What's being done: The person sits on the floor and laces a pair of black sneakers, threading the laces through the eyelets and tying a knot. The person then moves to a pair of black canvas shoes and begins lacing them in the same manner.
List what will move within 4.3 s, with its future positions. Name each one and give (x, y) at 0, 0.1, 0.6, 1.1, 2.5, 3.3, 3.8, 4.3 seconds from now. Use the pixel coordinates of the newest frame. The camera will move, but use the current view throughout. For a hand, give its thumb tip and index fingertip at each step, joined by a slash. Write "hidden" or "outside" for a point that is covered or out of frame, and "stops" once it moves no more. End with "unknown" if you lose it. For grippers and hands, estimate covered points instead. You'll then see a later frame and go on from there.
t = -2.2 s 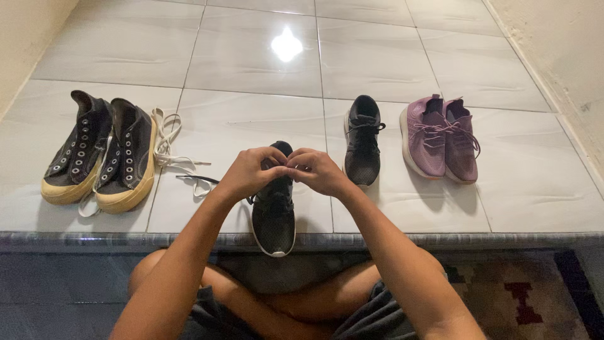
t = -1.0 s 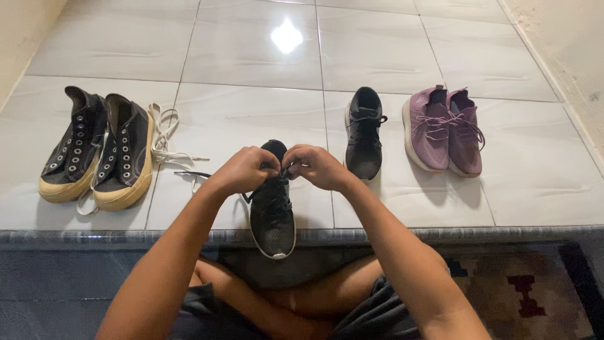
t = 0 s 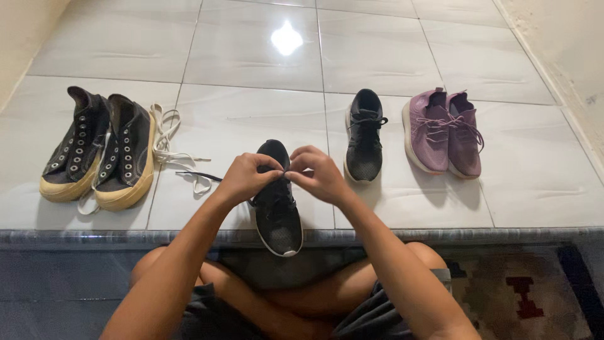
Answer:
black sneaker with white sole: (277, 204) (276, 205) (264, 199) (261, 200) (260, 195) (251, 188) (247, 182) (268, 202)
black shoelace: (284, 177) (283, 177) (290, 165) (305, 160) (303, 218) stops
left hand: (279, 174)/(280, 171) (281, 175)/(280, 171) (273, 195)/(265, 157) (271, 195)/(263, 159) (292, 210)/(250, 171) (292, 196)/(250, 162) (291, 188)/(263, 155) (281, 190)/(282, 159)
right hand: (290, 171)/(292, 169) (288, 174)/(290, 174) (347, 146)/(346, 144) (407, 124)/(407, 128) (277, 169)/(276, 164) (268, 169)/(274, 163) (268, 181)/(271, 180) (279, 169)/(277, 160)

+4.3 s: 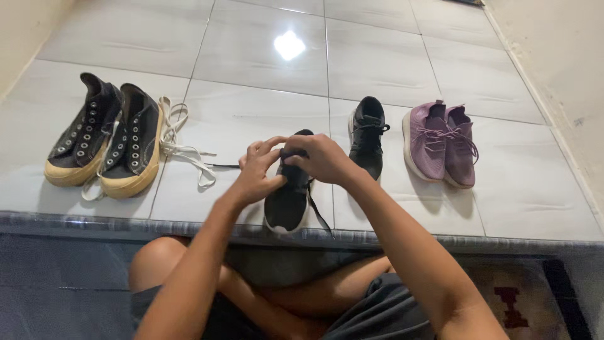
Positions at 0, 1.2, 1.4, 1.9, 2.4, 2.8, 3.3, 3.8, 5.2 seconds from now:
black shoelace: (314, 206) (295, 153) (290, 154) (297, 160) (298, 174) (295, 174) (285, 183) (296, 177) (289, 174)
left hand: (287, 184)/(289, 154) (262, 162)/(267, 153) (252, 158)/(246, 164) (276, 173)/(274, 184) (288, 190)/(294, 181) (283, 165)/(295, 170) (272, 168)/(287, 176) (287, 182)/(293, 178) (251, 173)/(255, 172)
right hand: (288, 162)/(286, 153) (307, 165)/(307, 170) (321, 158)/(324, 173) (322, 169)/(332, 176) (306, 182)/(300, 178) (296, 186)/(303, 177) (285, 205)/(283, 202) (303, 177)/(296, 174) (333, 185)/(334, 188)

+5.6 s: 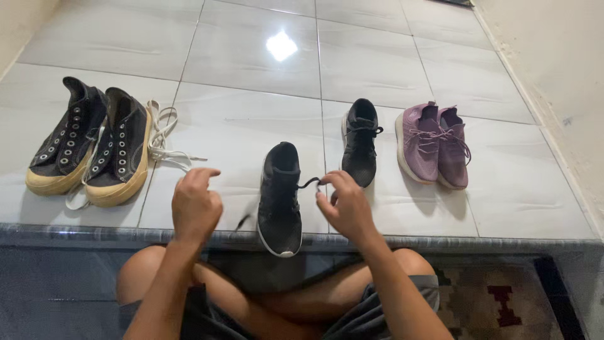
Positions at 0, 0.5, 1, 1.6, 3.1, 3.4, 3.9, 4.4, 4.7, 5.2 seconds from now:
black sneaker with white sole: (280, 200) (280, 200) (283, 203) (284, 211) stops
black shoelace: (293, 185) (285, 184) (285, 187) (292, 191) (286, 197) (287, 194) (291, 196) (290, 202) stops
left hand: (218, 186)/(225, 170) (276, 184)/(273, 183) (267, 184)/(266, 183) (286, 189)/(287, 193) (285, 197)/(284, 195) (285, 198)/(285, 192) (287, 195)/(284, 191) (286, 204)/(283, 201) (283, 205)/(281, 197) (276, 202)/(278, 198)
right hand: (319, 193)/(322, 185) (297, 187)/(300, 180) (308, 184)/(309, 185) (305, 183)/(298, 188) (293, 200)/(289, 192) (292, 192)/(288, 190) (298, 200)/(304, 183) (291, 204)/(288, 203) stops

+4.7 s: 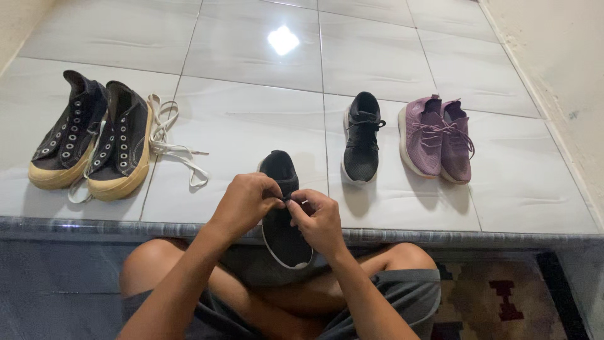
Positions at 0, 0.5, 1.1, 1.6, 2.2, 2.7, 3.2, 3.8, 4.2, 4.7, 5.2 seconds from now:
black sneaker with white sole: (284, 213) (283, 212) (283, 213) (286, 211) (289, 205) (287, 206) (297, 176) (344, 142) (372, 127) (394, 119) (415, 119)
black sneaker with white sole: (361, 139) (361, 139) (361, 139) (361, 139) (361, 139) (361, 139) (361, 139) (369, 141) (399, 127) (455, 124) (455, 124)
purple sneaker: (421, 136) (421, 136) (421, 136) (421, 136) (421, 136) (421, 136) (421, 136) (421, 136) (421, 136) (439, 138) (464, 139)
purple sneaker: (456, 142) (456, 142) (456, 142) (456, 142) (456, 142) (456, 142) (456, 142) (456, 142) (456, 142) (467, 136) (486, 139)
black shoelace: (287, 200) (286, 198) (286, 198) (288, 197) (291, 192) (363, 115) stops
left hand: (282, 202)/(280, 194) (275, 199)/(277, 195) (264, 195)/(265, 193) (276, 199)/(272, 190) (267, 189)/(267, 189) (262, 206)/(255, 198) (298, 193)/(272, 166) (336, 166)/(313, 141) (359, 151)/(338, 129) (370, 147)/(355, 123) (390, 150)/(375, 125)
right hand: (289, 203)/(287, 199) (293, 201)/(292, 200) (307, 200)/(309, 201) (300, 200)/(299, 196) (312, 191)/(308, 192) (315, 195)/(310, 188) (334, 175)/(341, 161) (352, 173)/(379, 145) (373, 156)/(399, 137) (425, 156)/(456, 137) (442, 163)/(474, 144)

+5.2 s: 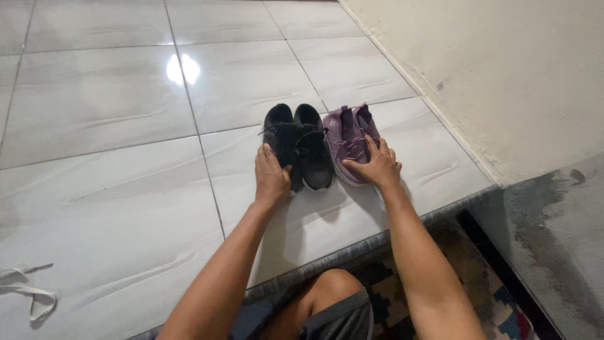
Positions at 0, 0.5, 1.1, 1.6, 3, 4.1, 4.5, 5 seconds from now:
black sneaker with white sole: (281, 144) (247, 203) stops
purple sneaker: (345, 144) (322, 211) stops
purple sneaker: (370, 135) (369, 185) stops
black canvas shoe with tan sole: hidden hidden outside outside (110, 183) stops
black canvas shoe with tan sole: hidden hidden (62, 247) (104, 212) (222, 215) (215, 234) (213, 232) (214, 228)
white shoelace: (26, 288) (26, 288) (26, 288) (57, 220) (237, 202) (248, 242) (234, 261) (253, 251)
left hand: (288, 167)/(264, 146) (242, 175)/(221, 152) outside (32, 259)/outside (208, 276)/(201, 251) (191, 296)/(185, 270) (193, 291)/(172, 275) (189, 282)/(180, 278)
right hand: (342, 166)/(368, 136) (322, 144)/(337, 119) (26, 286)/(57, 233) (68, 256)/(82, 208) (218, 253)/(231, 218) (316, 202)/(305, 198) (243, 250)/(237, 241) (203, 277)/(199, 271)

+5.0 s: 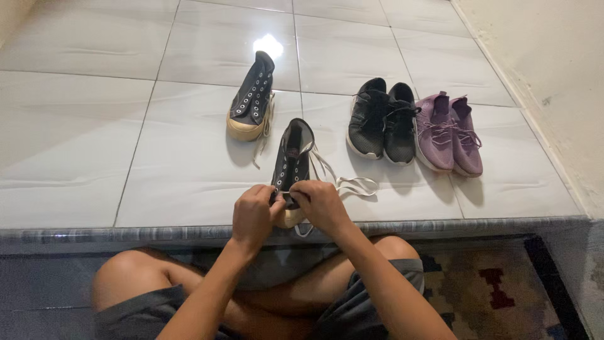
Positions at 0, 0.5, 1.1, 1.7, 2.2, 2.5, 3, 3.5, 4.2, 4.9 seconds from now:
white shoelace: (338, 183) (340, 186) (340, 188) (226, 173) (297, 196) (300, 202) (300, 202) (297, 199) stops
left hand: (280, 195)/(273, 191) (280, 195)/(274, 189) (279, 192)/(274, 190) (90, 134)/(96, 134) (286, 200)/(284, 189) (286, 199)/(289, 193) (281, 197)/(280, 196) (279, 197)/(279, 196) (289, 189)/(291, 183) (282, 191)/(287, 189)
right hand: (294, 192)/(291, 188) (290, 195)/(290, 189) (288, 194)/(287, 189) (290, 199)/(291, 191) (331, 197)/(328, 193) (331, 200)/(331, 195) (360, 191)/(359, 189) (323, 163)/(328, 161) (290, 190)/(289, 189) (300, 193)/(294, 187)

